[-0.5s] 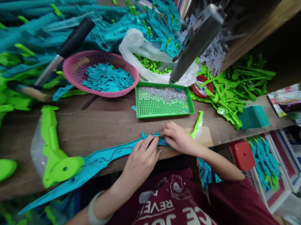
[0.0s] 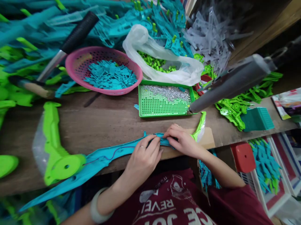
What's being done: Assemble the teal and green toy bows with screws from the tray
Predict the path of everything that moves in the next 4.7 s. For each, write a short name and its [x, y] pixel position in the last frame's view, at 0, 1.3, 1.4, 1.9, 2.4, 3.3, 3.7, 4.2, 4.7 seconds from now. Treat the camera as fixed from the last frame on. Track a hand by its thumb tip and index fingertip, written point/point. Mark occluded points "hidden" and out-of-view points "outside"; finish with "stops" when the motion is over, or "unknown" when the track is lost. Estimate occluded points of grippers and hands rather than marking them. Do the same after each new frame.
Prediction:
left hand: [161, 148]/[161, 142] [161, 149]/[162, 147] [161, 149]/[162, 148] [161, 148]/[162, 150] [162, 148]/[162, 150] [163, 150]/[164, 147] stops
right hand: [167, 138]/[163, 141] [166, 140]/[162, 142] [165, 140]/[162, 141] [166, 140]/[162, 143] [165, 139]/[162, 143] [165, 137]/[162, 139] [167, 142]/[163, 144] [168, 142]/[161, 143] [178, 139]/[173, 140]

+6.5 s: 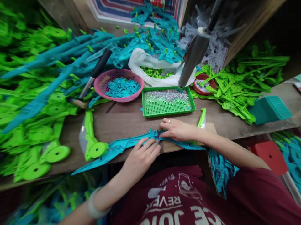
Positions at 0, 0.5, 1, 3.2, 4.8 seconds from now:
teal bow half with wiring: [153, 136] [154, 138] [153, 139] [149, 145] [149, 145]
left hand: [157, 151]/[161, 149] [154, 155]/[160, 155] [153, 157]/[159, 156] outside [66, 143]/[86, 116]
right hand: [164, 137]/[161, 137] [165, 137]/[165, 138] [159, 136]/[157, 140] [167, 132]/[155, 135] [143, 83]/[138, 81]

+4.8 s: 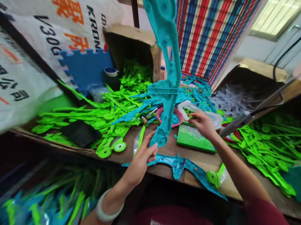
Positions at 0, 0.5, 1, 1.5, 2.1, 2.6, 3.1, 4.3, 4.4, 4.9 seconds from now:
teal bow cover half: [169, 91] [189, 100] [188, 114] [189, 111] [170, 105] [176, 138] [184, 168] [180, 165] [178, 162] [181, 162]
small green peg: [190, 117] [189, 130] [187, 151] [185, 183] [169, 174] hidden hidden hidden hidden hidden
left hand: [157, 140]/[160, 130] [181, 148]/[177, 138] [184, 169]/[181, 165] [178, 168]/[178, 155] [170, 166]/[169, 170] [130, 168]/[131, 158] [137, 162]/[141, 151] [160, 195]/[167, 195] [168, 190]/[177, 191] [178, 174]/[184, 165]
right hand: [189, 120]/[185, 117] [184, 156]/[177, 150] [198, 178]/[190, 175] [190, 187]/[182, 184] [196, 163]/[194, 153] [246, 107]/[198, 118] [195, 170]/[187, 152] [188, 168]/[181, 152] [187, 168]/[183, 151] [187, 165]/[191, 157]

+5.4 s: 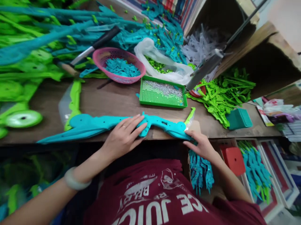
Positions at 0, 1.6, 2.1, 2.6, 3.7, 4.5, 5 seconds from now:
grey electric screwdriver: [205, 70] [205, 70] [205, 70] [205, 70] [167, 60] [154, 84] [169, 58]
teal bow cover half: [145, 124] [167, 114] [150, 121] [156, 115] [147, 116] [143, 120] [145, 116]
left hand: [142, 135]/[149, 124] [151, 150]/[169, 136] [175, 139]/[182, 126] [170, 139]/[176, 126] [145, 134]/[153, 130] [147, 137]/[152, 132] [145, 133]/[153, 129]
right hand: [188, 140]/[187, 135] [191, 132]/[188, 127] [198, 122]/[195, 123] [191, 89]/[190, 78] [151, 69]/[155, 65] [138, 104]/[141, 94] [153, 70]/[156, 64]

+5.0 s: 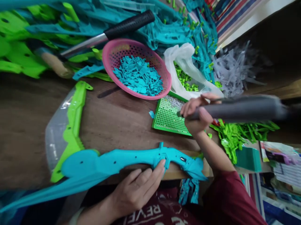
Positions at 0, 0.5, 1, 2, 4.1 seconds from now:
grey electric screwdriver: [235, 110] [217, 98] outside [274, 139] [216, 105]
teal bow cover half: [161, 157] [163, 160] [163, 166] [188, 164] [176, 168]
left hand: [156, 185]/[164, 173] [152, 178]/[162, 168] [156, 179]/[163, 168] [201, 110]/[198, 111] [178, 177]/[186, 167]
right hand: [201, 116]/[204, 105] [197, 96]/[197, 91] outside/[179, 201] [250, 131]/[257, 124] [209, 113]/[209, 107]

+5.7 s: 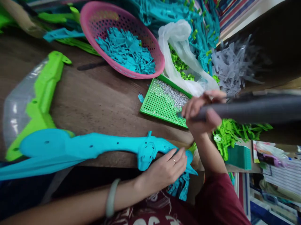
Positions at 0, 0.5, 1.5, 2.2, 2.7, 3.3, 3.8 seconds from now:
grey electric screwdriver: [245, 110] [213, 84] [220, 127] stops
teal bow cover half: [147, 152] [144, 157] [166, 172] [161, 157] [157, 156] [151, 156] [137, 158]
green bow limb with clear blade: [194, 153] [194, 153] [194, 153] [186, 149] [184, 147] [195, 152] [192, 153]
left hand: [180, 167]/[185, 159] [184, 169]/[184, 165] [177, 178]/[185, 166] [175, 177]/[183, 166] [172, 172]/[185, 166] [170, 173]/[184, 171] [162, 196]/[164, 196]
right hand: [203, 117]/[184, 100] [185, 83]/[184, 79] [197, 183]/[191, 183] [185, 181]/[178, 176] [179, 191]/[173, 178] [191, 180]/[198, 170] [179, 174]/[177, 159]

